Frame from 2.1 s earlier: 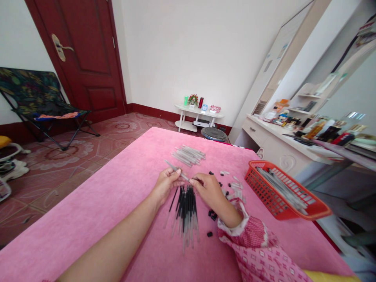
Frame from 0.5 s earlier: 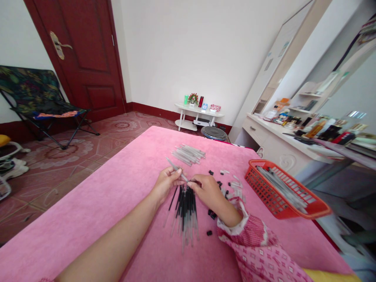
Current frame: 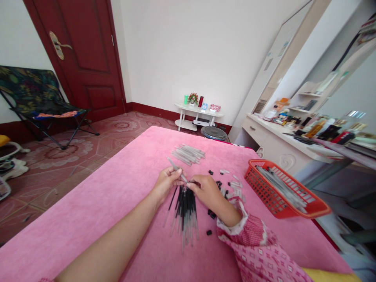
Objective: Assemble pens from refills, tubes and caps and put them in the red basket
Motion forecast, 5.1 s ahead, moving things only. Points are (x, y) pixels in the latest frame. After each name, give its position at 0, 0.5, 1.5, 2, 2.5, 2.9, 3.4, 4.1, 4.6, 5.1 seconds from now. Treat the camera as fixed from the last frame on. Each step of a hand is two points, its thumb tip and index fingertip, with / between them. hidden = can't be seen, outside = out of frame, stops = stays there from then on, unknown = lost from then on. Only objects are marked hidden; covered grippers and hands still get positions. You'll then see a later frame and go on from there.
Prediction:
right hand: (188, 184)/(191, 189) (188, 185)/(190, 189) (188, 186)/(189, 190) (188, 186)/(190, 191) (187, 187)/(190, 191) (187, 188)/(190, 192) (188, 188)/(190, 192) (192, 188)/(193, 189) (199, 199)/(203, 204) (198, 195)/(201, 201)

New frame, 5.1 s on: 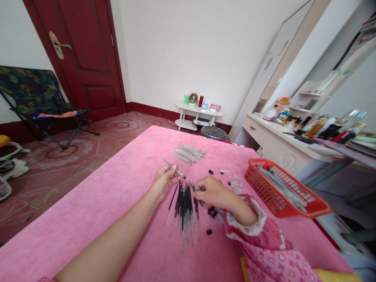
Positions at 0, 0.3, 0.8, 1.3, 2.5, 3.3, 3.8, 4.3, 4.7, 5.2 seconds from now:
translucent pen tube with refill: (175, 168) (174, 168) (177, 168) (174, 168) (197, 178) (198, 183) (201, 183) (299, 180) hidden hidden
clear pen cap: hidden hidden hidden hidden (212, 173) (209, 182) (211, 182) hidden hidden hidden
pile of clear caps and black plugs: (229, 186) (229, 186) (229, 186) (229, 186) (229, 186) (229, 186) (229, 186) (229, 186) (226, 200) (221, 188)
left hand: (178, 166)/(178, 167) (178, 166)/(179, 167) (181, 169)/(181, 166) (177, 166)/(180, 163) (193, 183)/(197, 182) (192, 184)/(195, 189) (192, 185)/(197, 183) (185, 176)/(192, 175) (187, 178)/(193, 179) (188, 178)/(194, 179)
right hand: (199, 194)/(201, 200) (195, 192)/(199, 198) (212, 182)/(210, 183) (231, 189)/(224, 186) (218, 173)/(218, 170) (210, 180)/(209, 179) (214, 178)/(214, 178) (309, 179)/(312, 179) (225, 228)/(233, 191) (218, 196)/(229, 177)

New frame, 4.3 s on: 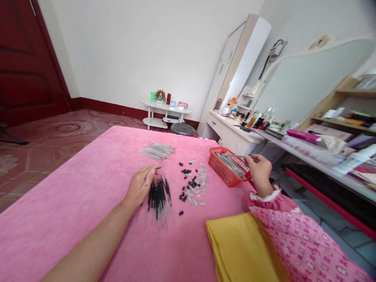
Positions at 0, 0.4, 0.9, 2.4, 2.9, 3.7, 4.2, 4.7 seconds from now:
pile of clear caps and black plugs: (193, 184) (192, 184) (188, 175) (188, 167) stops
left hand: (155, 171)/(163, 169) (158, 172)/(164, 173) (159, 172)/(165, 173) (142, 165)/(150, 168) stops
right hand: (245, 156)/(247, 156) (194, 206)/(199, 176) (188, 183)/(196, 166) (180, 188)/(179, 189) (182, 184)/(181, 184) (182, 184)/(183, 184) (183, 184)/(183, 184) (181, 177)/(178, 175)

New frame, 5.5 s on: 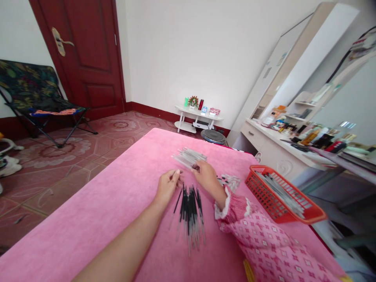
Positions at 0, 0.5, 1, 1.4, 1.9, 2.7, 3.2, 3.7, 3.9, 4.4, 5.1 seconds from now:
translucent pen tube: (183, 163) (180, 173) (180, 174) (177, 172) (174, 170) (177, 169) (178, 170) (184, 175) (180, 170) (176, 169) (180, 171)
black ink refill: (176, 207) (176, 207) (176, 207) (176, 207) (186, 195) (206, 173) (206, 174) (199, 176) hidden hidden hidden
left hand: (181, 170)/(184, 172) (182, 171)/(182, 172) (183, 171)/(182, 172) (179, 170)/(179, 171) (176, 167)/(176, 169) (171, 167)/(171, 167) (172, 168)/(172, 168) (180, 174)/(181, 172) (174, 171)/(174, 169) (174, 170)/(174, 168) (179, 171)/(179, 171)
right hand: (193, 170)/(193, 170) (227, 179)/(225, 178) (224, 188)/(222, 188) (203, 198)/(200, 199) (170, 216)/(174, 218) (214, 178)/(217, 174) (214, 179)/(216, 174) (204, 181)/(203, 178) (207, 175)/(206, 171) (214, 173)/(209, 172) (206, 175)/(203, 172)

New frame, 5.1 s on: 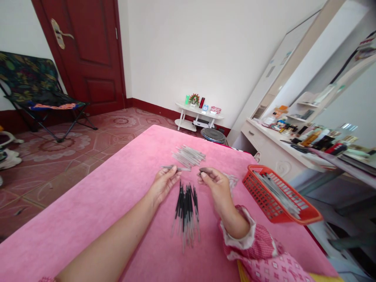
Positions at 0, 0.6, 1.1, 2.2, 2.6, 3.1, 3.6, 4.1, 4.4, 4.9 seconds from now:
translucent pen tube: (177, 168) (180, 172) (180, 172) (182, 175) (182, 175) (183, 175) (180, 174) (190, 173) (193, 179) (198, 183)
black end plug: (200, 172) (196, 177) (196, 178) (198, 182) (197, 180) (197, 183) (183, 190) hidden hidden hidden
clear pen cap: hidden hidden hidden hidden hidden hidden hidden hidden (216, 173) (209, 180)
left hand: (176, 168)/(176, 168) (181, 171)/(179, 171) (182, 171)/(180, 171) (184, 174)/(182, 172) (184, 175)/(182, 171) (185, 177)/(183, 172) (183, 173)/(185, 168) (189, 179)/(192, 175) (192, 184)/(194, 178) (194, 188)/(196, 188)
right hand: (203, 173)/(200, 170) (198, 179)/(198, 176) (198, 179)/(198, 177) (199, 179)/(198, 186) (198, 180)/(199, 187) (197, 182)/(198, 191) (216, 180)/(216, 183) (223, 185)/(222, 185) (218, 175)/(215, 175) (212, 181)/(208, 180)

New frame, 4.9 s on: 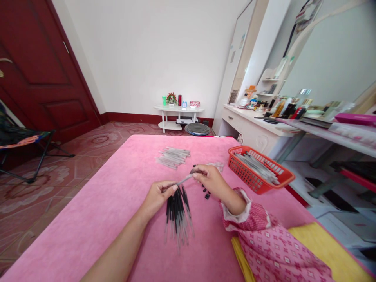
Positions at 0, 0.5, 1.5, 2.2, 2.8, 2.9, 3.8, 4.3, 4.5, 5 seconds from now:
translucent pen tube: (181, 182) (182, 183) (259, 157) hidden hidden hidden hidden hidden hidden hidden
translucent pen tube: hidden hidden hidden (166, 164) (160, 175) (159, 175) (156, 175) stops
black ink refill: hidden hidden hidden hidden hidden hidden (182, 197) (181, 186) (178, 180) (158, 173)
left hand: (178, 187)/(182, 186) (177, 188)/(182, 187) (165, 176)/(170, 182) (160, 173)/(168, 174) (163, 173)/(166, 172) (162, 173)/(165, 173) (157, 172)/(159, 172) (157, 172)/(158, 173) (159, 173)/(160, 174) (155, 173)/(154, 173)
right hand: (194, 175)/(191, 175) (192, 178)/(191, 179) (268, 156)/(268, 155) (177, 170)/(176, 169) (178, 184)/(180, 181) (182, 194)/(187, 192) (193, 207)/(194, 213) (194, 191)/(196, 196) (189, 182)/(191, 184) (205, 185)/(200, 187)

